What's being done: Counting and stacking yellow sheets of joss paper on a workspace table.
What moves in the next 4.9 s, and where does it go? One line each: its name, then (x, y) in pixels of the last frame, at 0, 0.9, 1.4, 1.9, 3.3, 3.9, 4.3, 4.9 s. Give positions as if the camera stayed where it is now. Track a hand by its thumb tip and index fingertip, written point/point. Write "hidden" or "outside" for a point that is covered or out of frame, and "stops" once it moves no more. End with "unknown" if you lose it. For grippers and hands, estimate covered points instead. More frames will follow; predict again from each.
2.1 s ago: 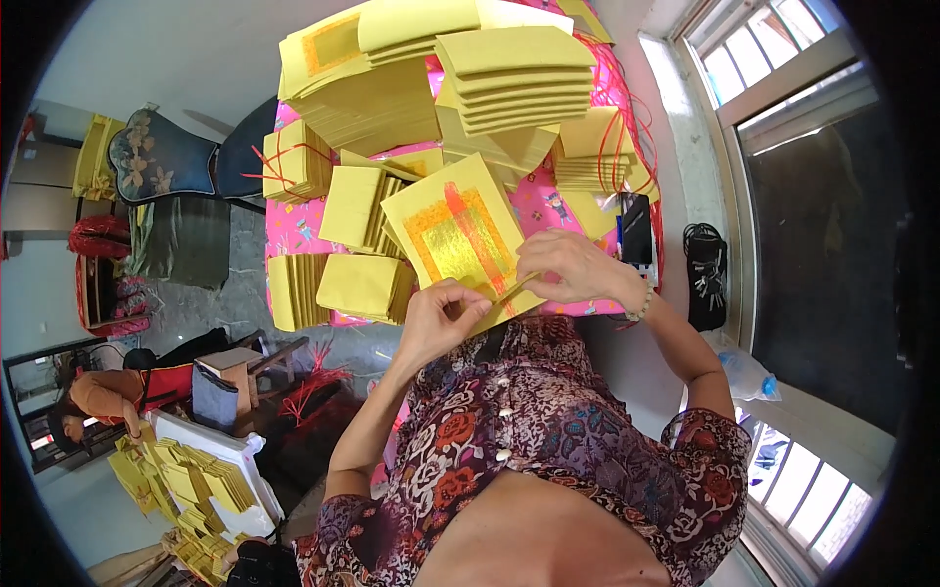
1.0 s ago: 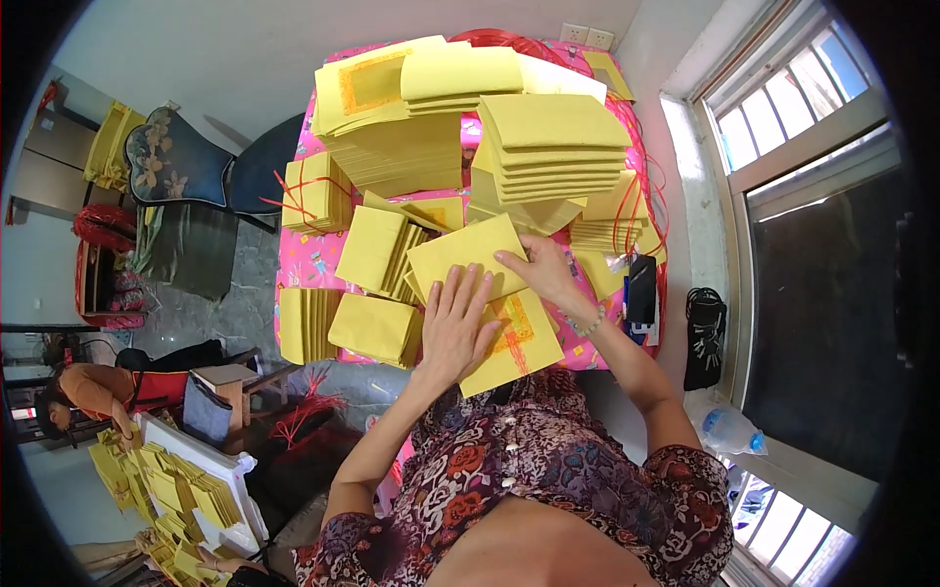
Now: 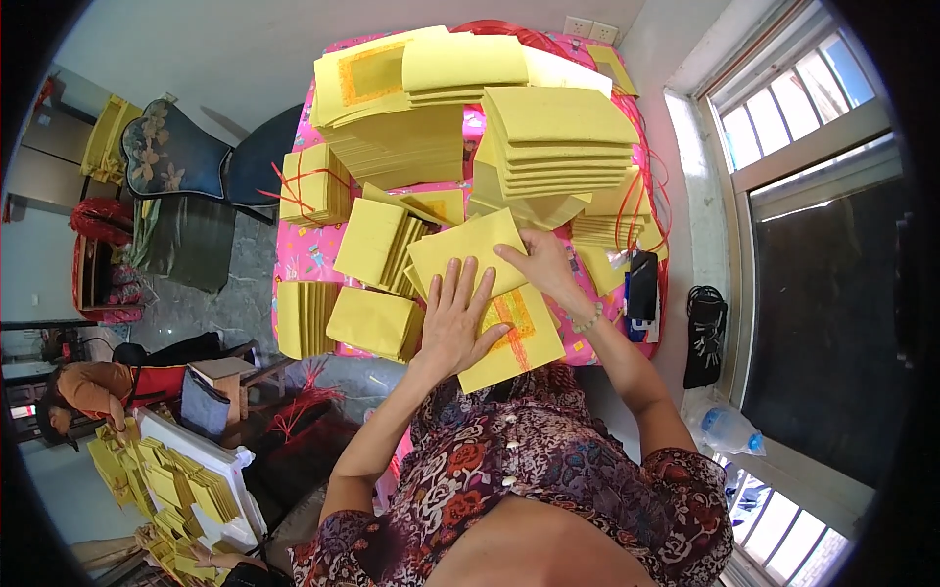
yellow joss paper with gold foil: (467, 254) (468, 252) (468, 253) (466, 256) (465, 268) (546, 82) (541, 103) (544, 108)
right hand: (497, 249)/(507, 245) (501, 287)/(513, 278) (492, 289)/(508, 277) (503, 289)/(512, 281) (529, 271)/(516, 258) (599, 86)/(594, 88) (587, 111)/(589, 110) (594, 107)/(600, 107)

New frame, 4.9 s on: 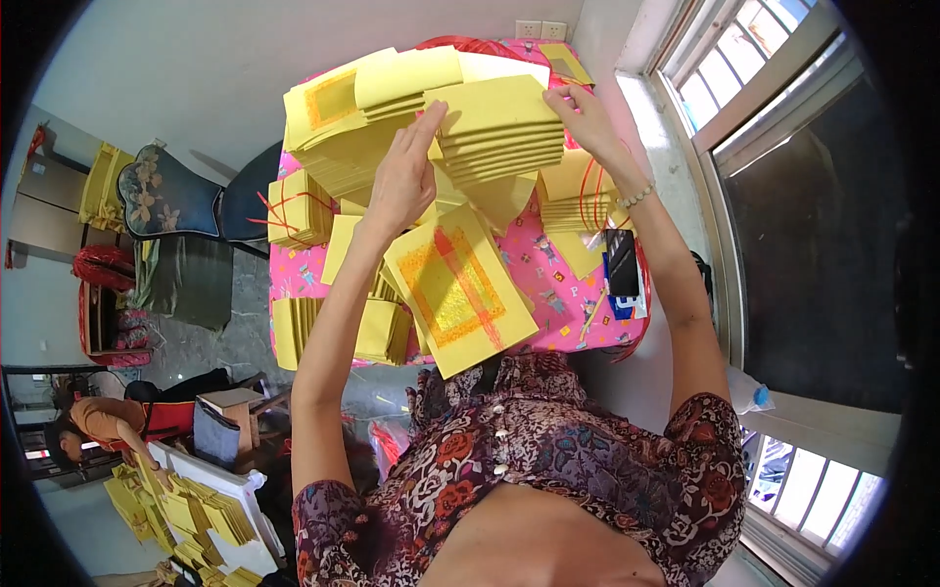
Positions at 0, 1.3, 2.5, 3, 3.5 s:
yellow joss paper with gold foil: (458, 288) (451, 286) (456, 285) (445, 254) (446, 256)
left hand: (419, 162)/(446, 110) (485, 346)/(474, 347) (438, 314)/(429, 308) (426, 286)/(397, 254) (484, 315)/(468, 264)
right hand: (540, 96)/(550, 96) (517, 336)/(522, 326) (493, 276)/(488, 260) (478, 243)/(471, 234) (475, 244)/(482, 241)

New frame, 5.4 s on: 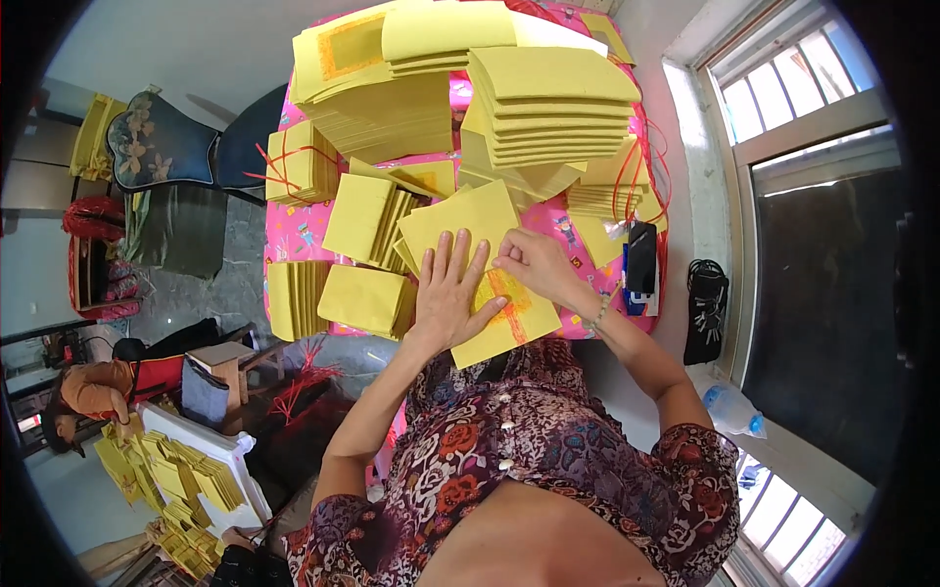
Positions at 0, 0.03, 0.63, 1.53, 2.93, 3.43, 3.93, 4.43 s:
yellow joss paper with gold foil: (460, 229) (460, 229) (457, 230) (451, 224) (530, 36) (531, 59) (529, 72) (535, 66)
right hand: (499, 263)/(511, 258) (499, 262)/(510, 257) (490, 271)/(506, 260) (491, 263)/(499, 245) (603, 43)/(592, 48) (588, 65)/(585, 70) (582, 81)/(593, 70) (596, 66)/(599, 61)

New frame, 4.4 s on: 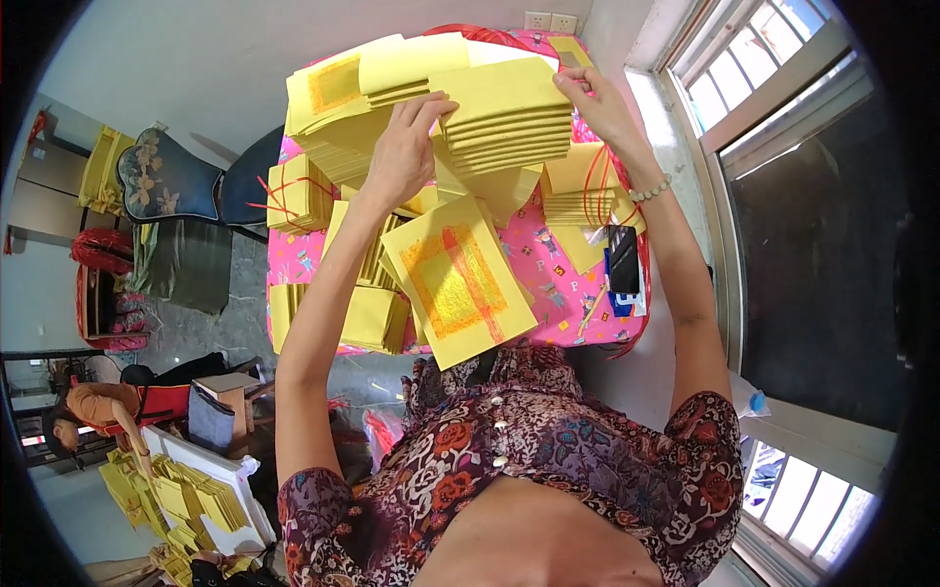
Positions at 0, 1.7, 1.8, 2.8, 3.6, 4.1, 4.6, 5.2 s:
yellow joss paper with gold foil: (457, 279) (453, 278) (453, 278) (444, 244) stops
left hand: (418, 140)/(452, 107) (485, 341)/(473, 341) (484, 340)/(472, 341) (484, 308)/(464, 256) unknown
right hand: (553, 80)/(559, 77) (522, 325)/(528, 316) (522, 325)/(528, 315) (472, 211)/(479, 193) (476, 223)/(482, 216) (476, 222)/(482, 215) (477, 222)/(482, 215) (480, 217)/(492, 207)

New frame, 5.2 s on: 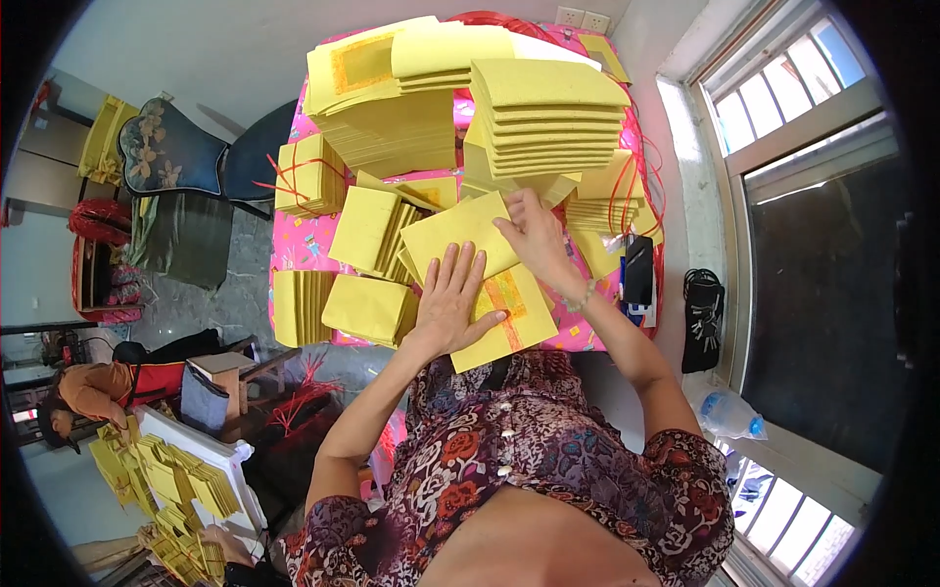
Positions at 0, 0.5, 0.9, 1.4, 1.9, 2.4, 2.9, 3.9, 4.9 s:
yellow joss paper with gold foil: (463, 239) (461, 239) (460, 243) (460, 232) (475, 221) (529, 31) (536, 79) (545, 80) (560, 69)
right hand: (500, 214)/(513, 206) (495, 267)/(509, 261) (492, 276)/(504, 263) (491, 270)/(493, 253) (507, 246)/(491, 231) (586, 66)/(576, 43) (584, 109)/(574, 86) (614, 102)/(612, 97) (622, 176)/(613, 199)

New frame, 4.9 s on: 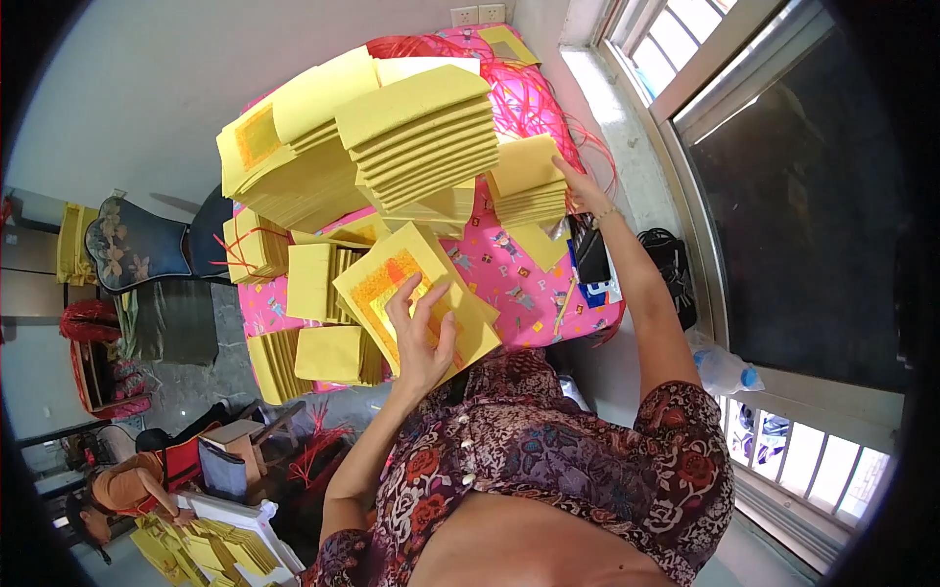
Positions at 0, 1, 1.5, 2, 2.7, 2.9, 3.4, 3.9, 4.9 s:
stack of folded yellow joss paper: (527, 179) (524, 186) (523, 185) (518, 205) (504, 261) (474, 269) (415, 295) (415, 310) (416, 307)
left hand: (448, 317)/(445, 287) (442, 185)/(428, 122) (460, 276)/(443, 231) (494, 269)/(468, 233) (513, 284)/(438, 229) (469, 276)/(417, 239) (411, 312)/(370, 267) (427, 343)/(361, 272) (436, 347)/(379, 278)
right hand: (555, 159)/(554, 184) (537, 186)/(546, 196) (533, 179)/(529, 189) (544, 205)/(534, 209) (549, 270)/(533, 248) (523, 273)/(512, 249) (465, 309)/(469, 232) (452, 333)/(471, 238) (465, 336)/(459, 250)

